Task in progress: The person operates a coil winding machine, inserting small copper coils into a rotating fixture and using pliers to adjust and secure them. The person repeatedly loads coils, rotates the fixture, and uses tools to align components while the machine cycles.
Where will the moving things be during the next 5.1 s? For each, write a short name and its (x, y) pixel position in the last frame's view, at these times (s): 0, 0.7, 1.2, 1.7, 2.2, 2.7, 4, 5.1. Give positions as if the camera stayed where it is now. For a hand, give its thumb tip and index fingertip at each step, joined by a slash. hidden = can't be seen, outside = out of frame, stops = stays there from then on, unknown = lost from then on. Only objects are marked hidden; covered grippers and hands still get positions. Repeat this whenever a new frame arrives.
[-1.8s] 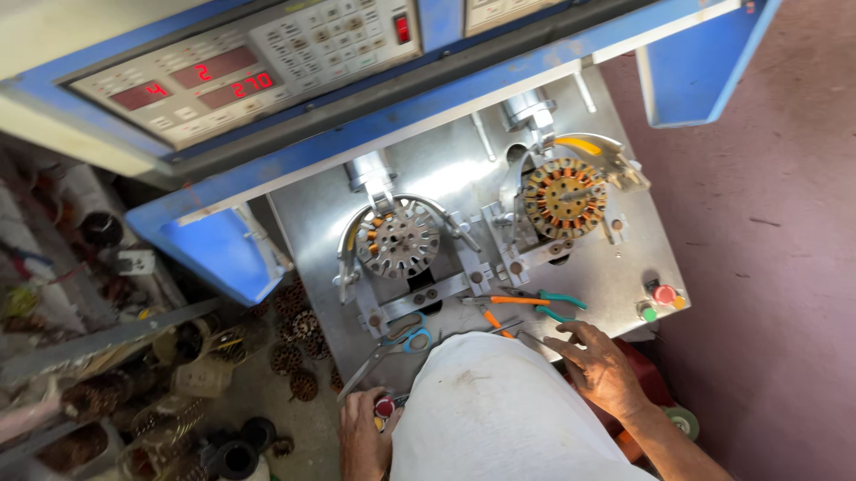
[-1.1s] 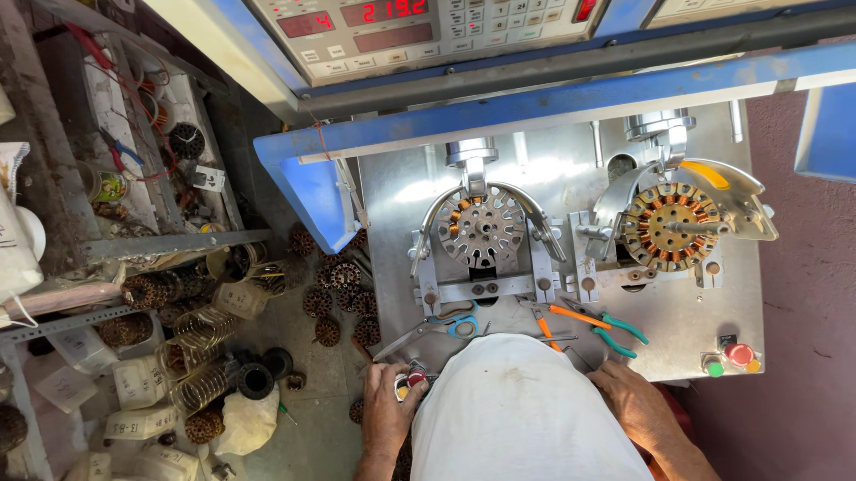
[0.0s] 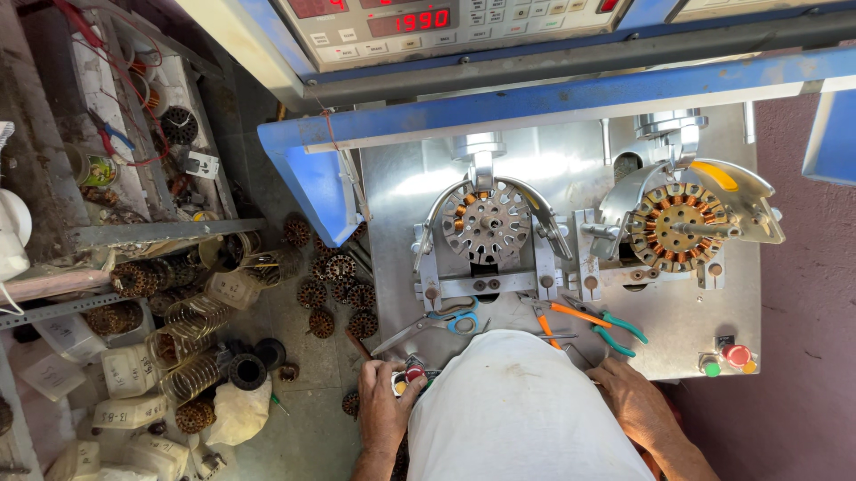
metal hex key: (554, 337) (554, 337) (554, 337) (554, 337) (554, 337) (554, 337) (519, 346) (531, 372)
left hand: (425, 381)/(402, 369) (425, 381)/(399, 366) (484, 376)/(472, 362) (484, 397)/(475, 384) (479, 381)/(465, 371) (475, 346)/(464, 343) (446, 343)/(435, 344) (463, 346)/(460, 334)
right hand: (593, 391)/(584, 376) (595, 388)/(586, 368) (612, 356)/(615, 345) (560, 383)/(560, 372) (528, 366)/(524, 357) (563, 382)/(569, 373) (569, 353)/(572, 335) (574, 329)/(575, 319)

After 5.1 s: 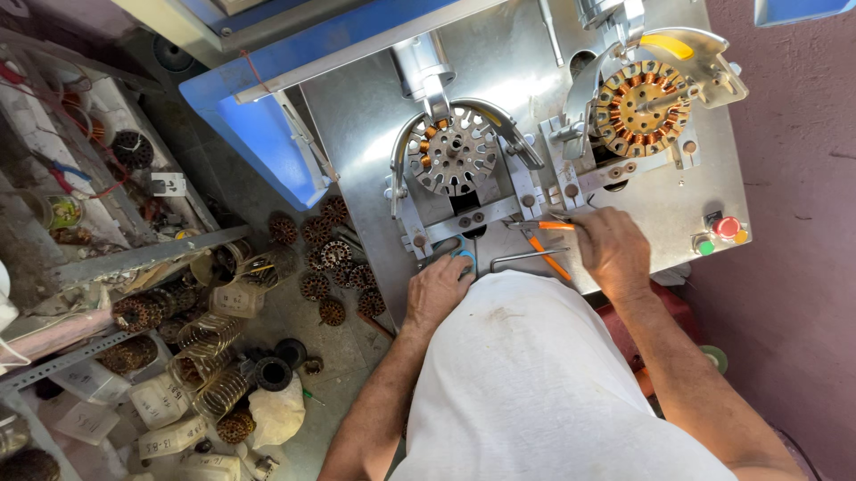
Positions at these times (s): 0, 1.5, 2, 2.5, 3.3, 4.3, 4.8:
orange-handled pliers: (544, 235) (580, 223) stops
thin metal rod: (475, 257) (476, 254) (495, 270) (519, 267) (516, 291) (504, 225) (503, 226)
blue-handled scissors: (448, 253) (428, 280) (428, 280) (428, 280) (428, 280) hidden hidden
left hand: (471, 277)/(465, 266) (484, 291)/(489, 277) (483, 298)/(486, 285) (490, 296)/(491, 280) (497, 272)/(497, 260) (474, 202)/(485, 196) (476, 203)/(483, 195)
right hand: (575, 229)/(573, 219) (495, 291)/(501, 280) (509, 298)/(519, 292) (528, 310)/(532, 306) (530, 317)/(532, 304) (511, 242)/(510, 236) (507, 245)/(502, 235)

